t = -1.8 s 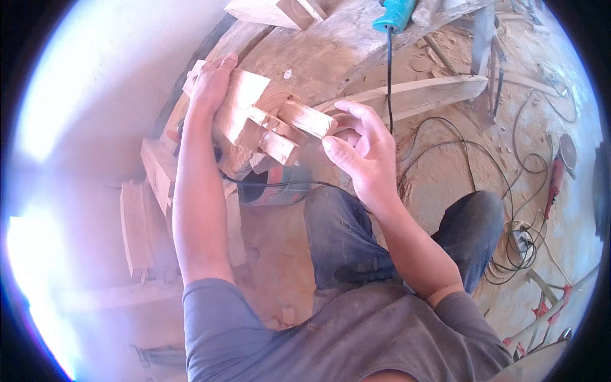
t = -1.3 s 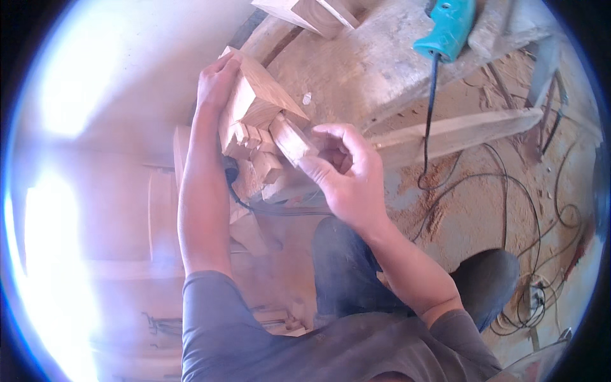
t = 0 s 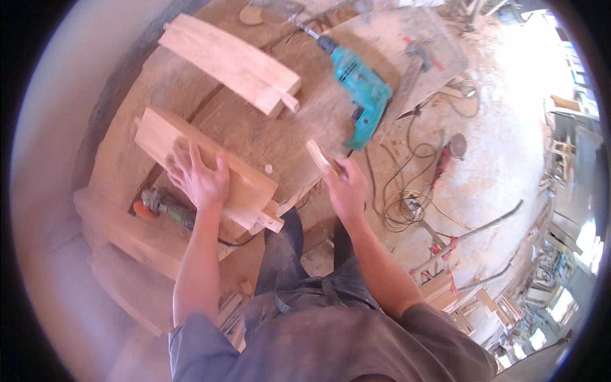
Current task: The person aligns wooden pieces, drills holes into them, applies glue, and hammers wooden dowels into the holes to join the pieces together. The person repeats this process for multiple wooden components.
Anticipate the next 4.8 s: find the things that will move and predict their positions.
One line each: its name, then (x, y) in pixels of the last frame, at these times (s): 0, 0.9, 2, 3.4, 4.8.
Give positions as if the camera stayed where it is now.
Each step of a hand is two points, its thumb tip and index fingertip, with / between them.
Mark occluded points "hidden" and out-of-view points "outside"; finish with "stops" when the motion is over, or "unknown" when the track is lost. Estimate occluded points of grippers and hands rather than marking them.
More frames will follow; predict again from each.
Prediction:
thick wooden beam with notched end: (205, 169) (203, 178) (210, 185) (237, 149) (236, 154)
small wooden peg: (321, 159) (308, 137) (297, 203) (322, 208) (317, 216)
left hand: (221, 156)/(193, 142) (213, 156)/(169, 172) (202, 187)/(178, 194) (289, 202)/(247, 207) (263, 217)/(248, 200)
right hand: (328, 169)/(333, 164) (308, 148)/(316, 142) (302, 206)/(302, 208) (332, 211)/(325, 209) (323, 225)/(318, 215)

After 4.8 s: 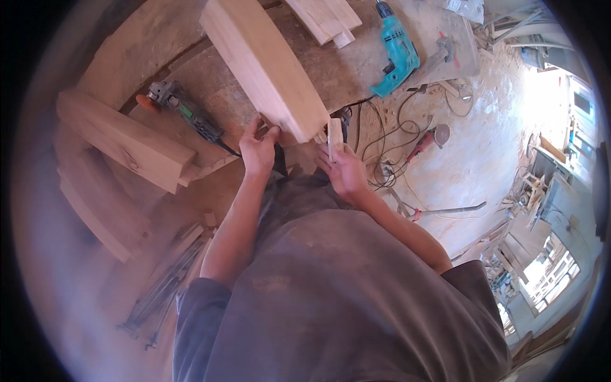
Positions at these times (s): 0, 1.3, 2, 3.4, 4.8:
thick wooden beam with notched end: (267, 67) (238, 64) (246, 73) (249, 31) (249, 31)
small wooden peg: (335, 138) (363, 63) (372, 71) stops
left hand: (277, 130)/(263, 113) (249, 88)/(234, 76) (282, 100)/(266, 93) unknown
right hand: (334, 150)/(328, 142) (356, 75)/(353, 75) (355, 96)/(355, 90) (471, 31)/(475, 24) (467, 15)/(464, 15)

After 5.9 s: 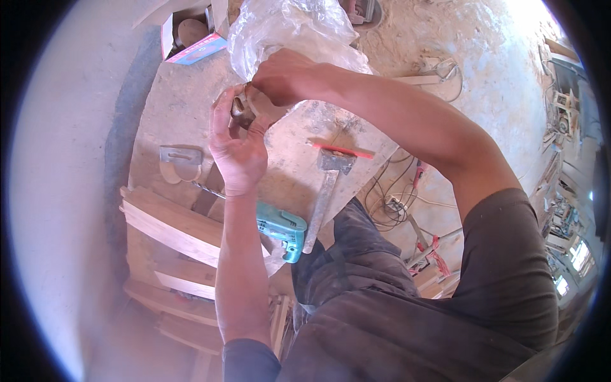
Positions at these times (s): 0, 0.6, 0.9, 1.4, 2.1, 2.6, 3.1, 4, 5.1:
small wooden peg: (275, 260) (275, 260) (275, 260) (275, 260) (275, 260) (275, 260) (262, 240) (236, 317) (244, 343)
white glue brush: hidden hidden hidden hidden (284, 80) (301, 85) (320, 144) (266, 300) (250, 327)
cut plastic glue bottle: (250, 105) (247, 104) (273, 108) (269, 113) (253, 102) stops
left hand: (265, 120)/(240, 87) (267, 115)/(235, 85) (281, 129)/(254, 98) (285, 133)/(257, 103) (263, 114)/(232, 85) (235, 156)/(201, 138) (276, 242)/(262, 243) (249, 311)/(241, 307) (251, 330)/(240, 332)
right hand: (271, 91)/(270, 93) (265, 105)/(261, 100) (288, 84)/(286, 85) (283, 104)/(286, 105) (292, 94)/(302, 99) (328, 83)/(327, 90) (357, 163)/(343, 155) (294, 305)/(278, 309) (271, 331)/(261, 326)

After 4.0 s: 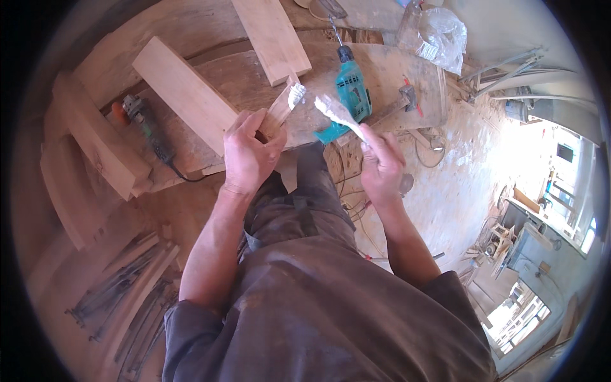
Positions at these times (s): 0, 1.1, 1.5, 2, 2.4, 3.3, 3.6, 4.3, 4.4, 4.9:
small wooden peg: (282, 108) (268, 148) (272, 155) (280, 151) (288, 149) (287, 150) (286, 132) (330, 102) (342, 85) (375, 55)
white glue brush: (342, 117) (323, 116) (313, 136) (347, 137) (324, 137) (299, 133) (336, 130) (340, 87) (364, 80) (431, 44)
left hand: (279, 129)/(269, 119) (253, 160)/(249, 140) (260, 163)/(258, 143) (261, 159)/(257, 139) (265, 155)/(281, 162) (264, 147)/(284, 154) (262, 138)/(281, 147) (300, 106)/(314, 118) (312, 99)/(323, 109) (351, 81)/(357, 83)
right hand: (366, 144)/(364, 126) (351, 139)/(345, 123) (355, 148)/(347, 141) (378, 148)/(369, 143) (351, 155)/(345, 142) (341, 161)/(339, 148) (357, 153)/(358, 140) (376, 105)/(367, 95) (391, 95)/(386, 86) (431, 46)/(437, 34)

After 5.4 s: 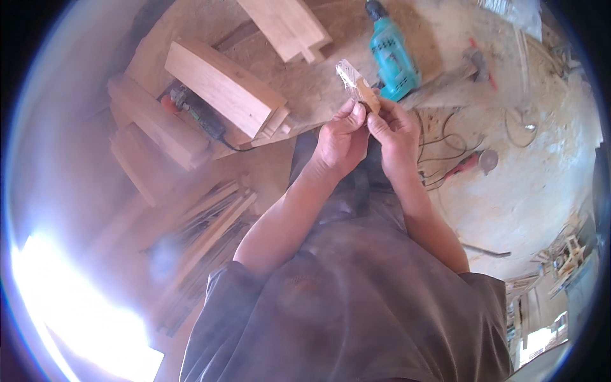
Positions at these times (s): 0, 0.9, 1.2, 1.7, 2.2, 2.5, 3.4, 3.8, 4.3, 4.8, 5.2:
thick wooden beam with notched end: (227, 89) (227, 82) (229, 85) (229, 90) (224, 87) (225, 89) (227, 86) (231, 81) (230, 79) (225, 77) (221, 74)
small wooden peg: (358, 86) (286, 155) (280, 141) (278, 137) (278, 137) (270, 136) stops
wooden-handled hatchet hammer: (451, 78) (451, 78) (451, 78) (451, 78) (451, 78) (451, 78) (390, 165) (267, 191) (276, 193) (290, 202) (313, 208)
left hand: (356, 101)/(375, 93) (246, 75)/(238, 54) (246, 75)/(243, 57) (251, 83)/(249, 67) (251, 83)/(247, 74) (254, 87)/(252, 83) (257, 82)/(255, 77) (259, 75)/(257, 69) (259, 74)/(257, 67) (250, 69)/(250, 64) (246, 66)/(247, 61)
right hand: (368, 115)/(370, 96) (294, 138)/(295, 146) (287, 130)/(288, 135) (292, 130)/(292, 134) (289, 133)/(288, 132) (339, 130)/(341, 125) (378, 157)/(379, 158) (270, 175)/(275, 176) (282, 167)/(287, 167) (298, 171)/(298, 172) (331, 182)/(331, 183)

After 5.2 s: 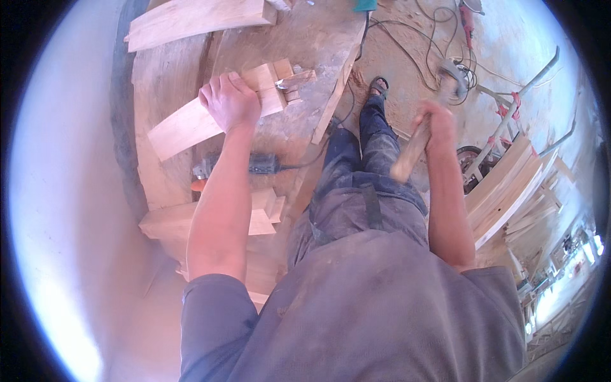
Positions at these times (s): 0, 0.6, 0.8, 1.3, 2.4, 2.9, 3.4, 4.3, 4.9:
thick wooden beam with notched end: (221, 108) (214, 113) (207, 115) (204, 115) (201, 117) (141, 96) (152, 104) (161, 68) (163, 67)
small wooden peg: (297, 79) (297, 79) (297, 79) (297, 79) (297, 79) (100, 97) (116, 99) outside outside
wooden-handled hatchet hammer: (430, 117) (419, 110) (319, 120) (307, 115) (413, 131) (472, 121) hidden hidden hidden
left hand: (234, 75)/(233, 77) (229, 77)/(229, 80) (220, 80)/(220, 84) (216, 83)/(217, 87) (234, 112)/(226, 75) (190, 120)/(80, 125) (233, 92)/(104, 148) (242, 59)/(107, 123) (246, 57)/(111, 130)
right hand: (413, 100)/(413, 103) (404, 97)/(405, 100) (318, 140)/(323, 131) (315, 139)/(318, 133) (398, 141)/(403, 143) (446, 115)/(448, 122) (513, 74)/(521, 54) unknown

